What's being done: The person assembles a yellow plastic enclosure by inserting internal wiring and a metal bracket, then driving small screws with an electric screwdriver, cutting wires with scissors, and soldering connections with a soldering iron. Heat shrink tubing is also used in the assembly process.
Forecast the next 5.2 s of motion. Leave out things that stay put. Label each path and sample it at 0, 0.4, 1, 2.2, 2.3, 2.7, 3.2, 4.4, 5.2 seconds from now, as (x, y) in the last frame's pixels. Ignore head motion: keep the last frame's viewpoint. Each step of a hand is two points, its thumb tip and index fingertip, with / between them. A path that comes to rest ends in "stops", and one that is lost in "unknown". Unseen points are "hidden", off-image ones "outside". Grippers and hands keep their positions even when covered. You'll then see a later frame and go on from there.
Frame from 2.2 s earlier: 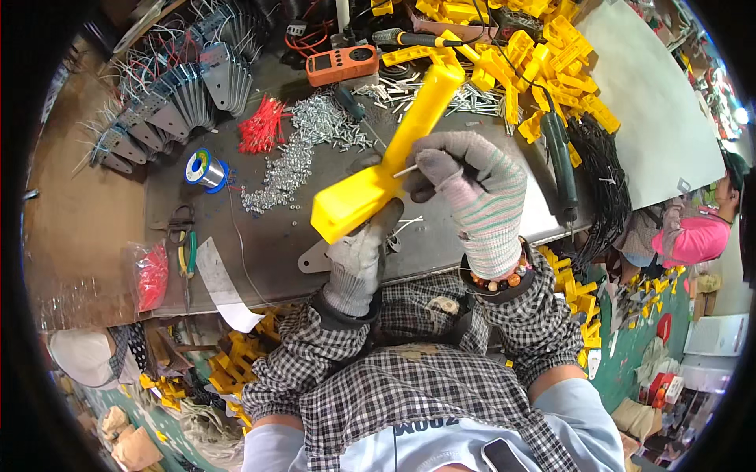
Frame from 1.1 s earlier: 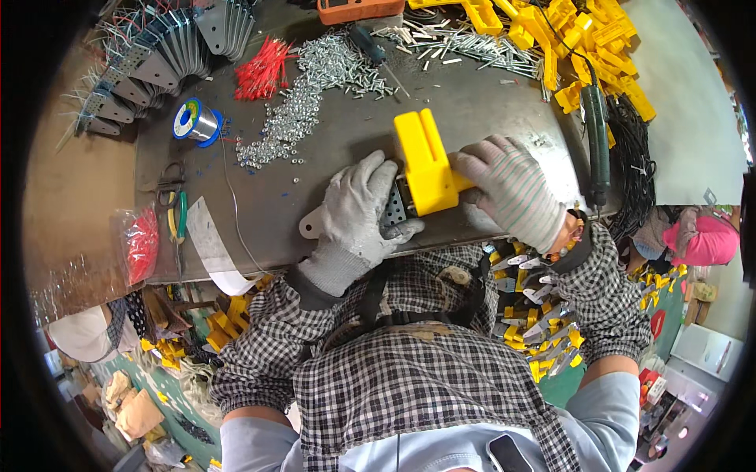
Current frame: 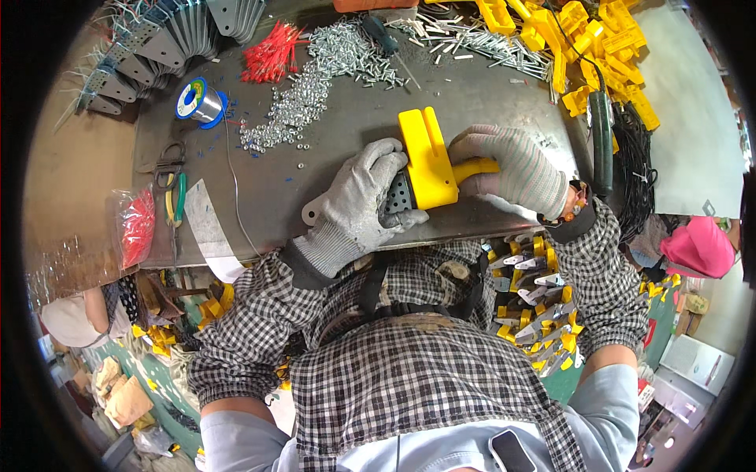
perforated gray metal bracket: (396, 196) (327, 203) (323, 204) (356, 201) (356, 201) (356, 201) (356, 201) (388, 198) (390, 198)
dark green electric screwdriver: (601, 139) (601, 139) (624, 197) (546, 140) (546, 139) (549, 142) stops
left hand: (422, 216)/(405, 155) (435, 211)/(443, 127) (423, 198)/(442, 143) (289, 178)/(291, 173) (302, 181)/(304, 176) (293, 158)/(295, 143) (313, 160)/(316, 151) (416, 217)/(390, 170) (407, 213)/(396, 171)
right hand: (466, 186)/(453, 159) (468, 188)/(455, 157) (670, 184)/(629, 126) (585, 109)/(559, 102) (587, 112)/(561, 105) (588, 116)/(561, 108) (588, 115)/(562, 107) (597, 125)/(571, 118) (584, 124)/(567, 119)

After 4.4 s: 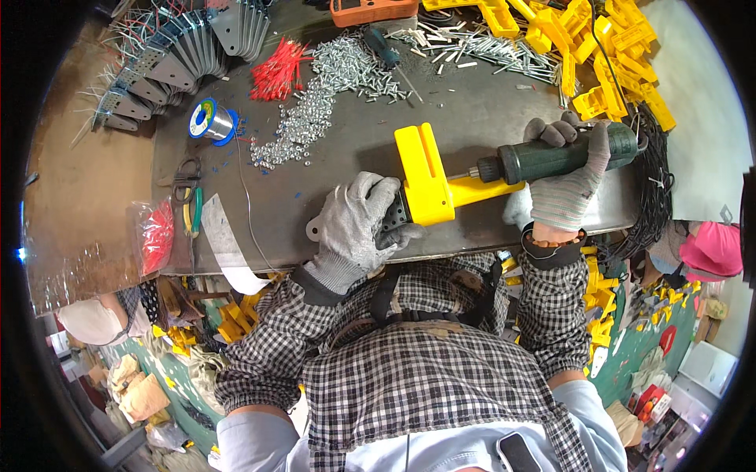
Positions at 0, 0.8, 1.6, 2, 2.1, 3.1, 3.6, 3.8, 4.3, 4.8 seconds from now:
perforated gray metal bracket: (392, 212) (393, 213) (376, 220) (376, 220) (376, 220) (360, 214) stops
dark green electric screwdriver: (555, 156) (556, 157) (579, 175) (568, 172) (562, 175) (560, 183) stops
left hand: (420, 231)/(393, 186) (412, 226)/(399, 186) (355, 186)/(357, 178) (354, 192)/(358, 183) (383, 222)/(379, 212) (390, 233)/(389, 228) (392, 232)/(389, 228) (393, 232)/(389, 228) (388, 231)/(387, 225) (395, 233)/(391, 226)
right hand: (605, 131)/(577, 125) (591, 130)/(574, 126) (626, 151)/(603, 135) (611, 147)/(582, 131) (606, 152)/(578, 137) (603, 161)/(576, 149) stops

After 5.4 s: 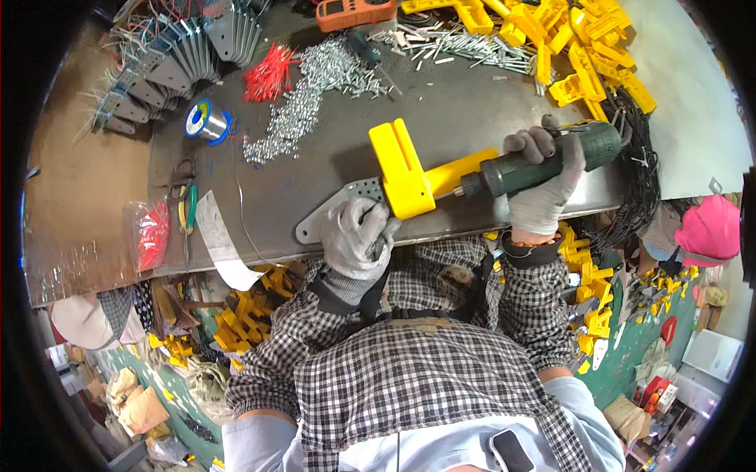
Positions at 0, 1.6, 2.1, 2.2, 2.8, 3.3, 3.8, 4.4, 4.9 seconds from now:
yellow plastic enclosure: (413, 182) (404, 182) (396, 172) (404, 175) stops
perforated gray metal bracket: (347, 197) (356, 194) (351, 183) stops
dark green electric screwdriver: (539, 164) (549, 109) stops
black power cord: hidden hidden (673, 136) (699, 145) (531, 155) (545, 128) (536, 130) (531, 130) (528, 132)
white heat shrink tube: hidden hidden hidden hidden hidden hidden (391, 138) (383, 144) (418, 134)
left hand: (389, 223)/(386, 212) (369, 217)/(351, 154) (364, 208)/(344, 144) (370, 202)/(346, 135) (430, 237)/(422, 248) (444, 64)/(442, 58) (378, 139)/(383, 125) (379, 146)/(383, 132) (400, 181)/(403, 166)
right hand: (575, 138)/(552, 128) (660, 179)/(665, 178) (681, 144)/(682, 148) (687, 135)/(681, 135) (461, 236)/(456, 202) (475, 167)/(476, 162) (445, 174)/(452, 168) (440, 188)/(449, 183) (432, 188)/(438, 176)

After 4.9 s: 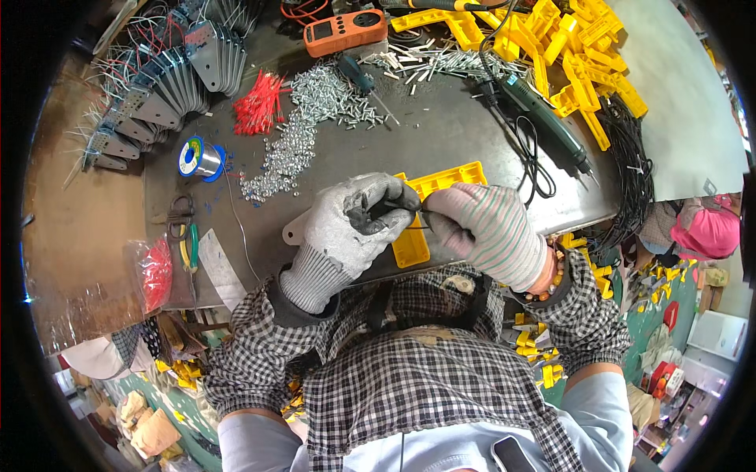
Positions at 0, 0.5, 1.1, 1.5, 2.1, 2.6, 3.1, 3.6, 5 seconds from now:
black power cord: (530, 163) (525, 138) (529, 141) (528, 145) (525, 143) (524, 159) (516, 158) (525, 148) (518, 145)
white heat shrink tube: (422, 169) (454, 157) (458, 156) (445, 175) (468, 177) (422, 193) (441, 202) (458, 211) (471, 169)
left hand: (406, 217)/(408, 201) (381, 71)/(380, 66) (361, 162)/(365, 144) (375, 169)/(379, 152) (405, 199)/(402, 180) (402, 205)/(401, 153) (334, 247)/(333, 233) (240, 128)/(239, 129) (416, 198)/(424, 197)
right hand: (438, 223)/(443, 210) (474, 184)/(475, 180) (458, 179)/(468, 164) (457, 195)/(462, 180) (459, 202)/(468, 183) (452, 208)/(448, 196) (467, 244)/(469, 241) (455, 218)/(464, 218) (426, 187)/(420, 178)

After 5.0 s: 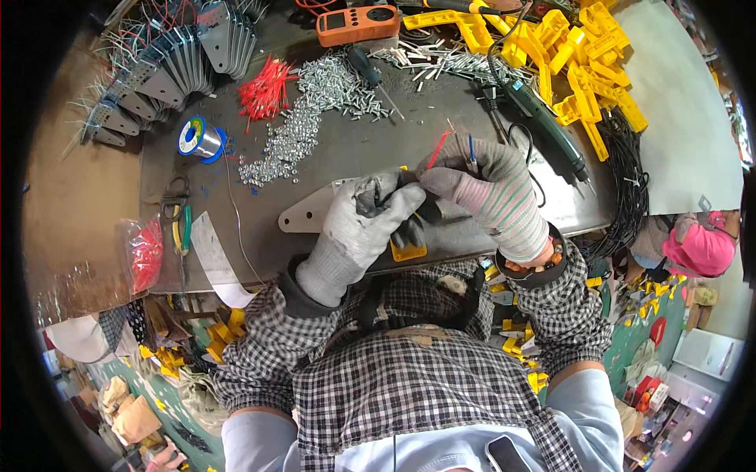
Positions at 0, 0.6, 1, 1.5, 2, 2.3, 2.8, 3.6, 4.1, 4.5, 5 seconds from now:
black power cord: (522, 144) (496, 128) (518, 153) (513, 151) (508, 158) (502, 161) (495, 160) (507, 164) stops
short red wire piece: (437, 150) (330, 155) (371, 163) (394, 177) (362, 178) (355, 176) (355, 163) (374, 199) (377, 200) (375, 179) (336, 173)
left hand: (418, 190)/(425, 190) (352, 169)/(353, 171) (368, 169)/(365, 159) (391, 183)/(390, 172) (374, 187)/(371, 177) (369, 186)/(371, 177) (369, 186)/(373, 179) (381, 185)/(375, 174) (379, 188)/(380, 178) (387, 186)/(387, 173) (354, 173)/(354, 166)
right hand: (430, 179)/(423, 171) (466, 167)/(461, 155) (429, 195)/(422, 181) (419, 195)/(418, 173) (405, 186)/(400, 170) (391, 189)/(383, 173) (386, 188)/(384, 178) (397, 185)/(395, 183) (404, 183)/(399, 189) (402, 190)/(403, 178) (393, 203)/(390, 192)

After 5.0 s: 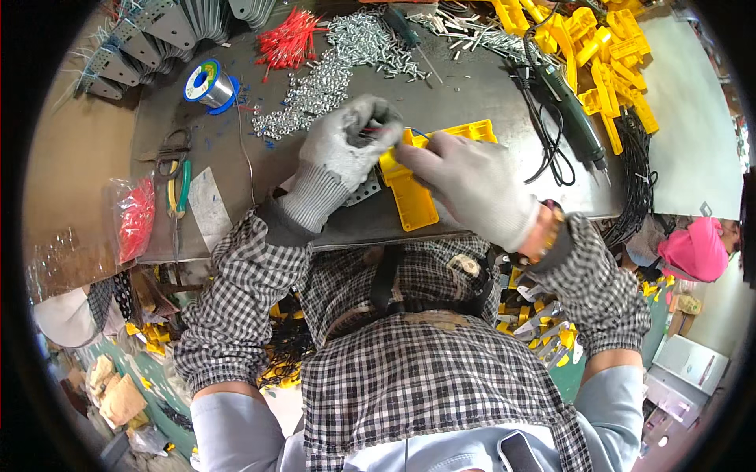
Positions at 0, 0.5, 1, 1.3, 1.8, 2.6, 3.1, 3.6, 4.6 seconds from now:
short red wire piece: (370, 130) hidden hidden hidden hidden (371, 157) (410, 160) stops
left hand: (391, 131)/(390, 125) (401, 143)/(406, 123) (404, 164)/(413, 151) (408, 161)/(410, 151) (411, 162)/(410, 148) (406, 159)/(410, 128) (406, 169)/(414, 139) (409, 171)/(411, 159) (403, 166)/(406, 139)
right hand: (432, 167)/(430, 156) (452, 184)/(451, 170) (444, 176)/(437, 157) (454, 164)/(438, 135) (438, 170)/(431, 151) (423, 163)/(422, 147) (425, 169)/(424, 154) (429, 150)/(425, 159) (422, 163)/(417, 153)

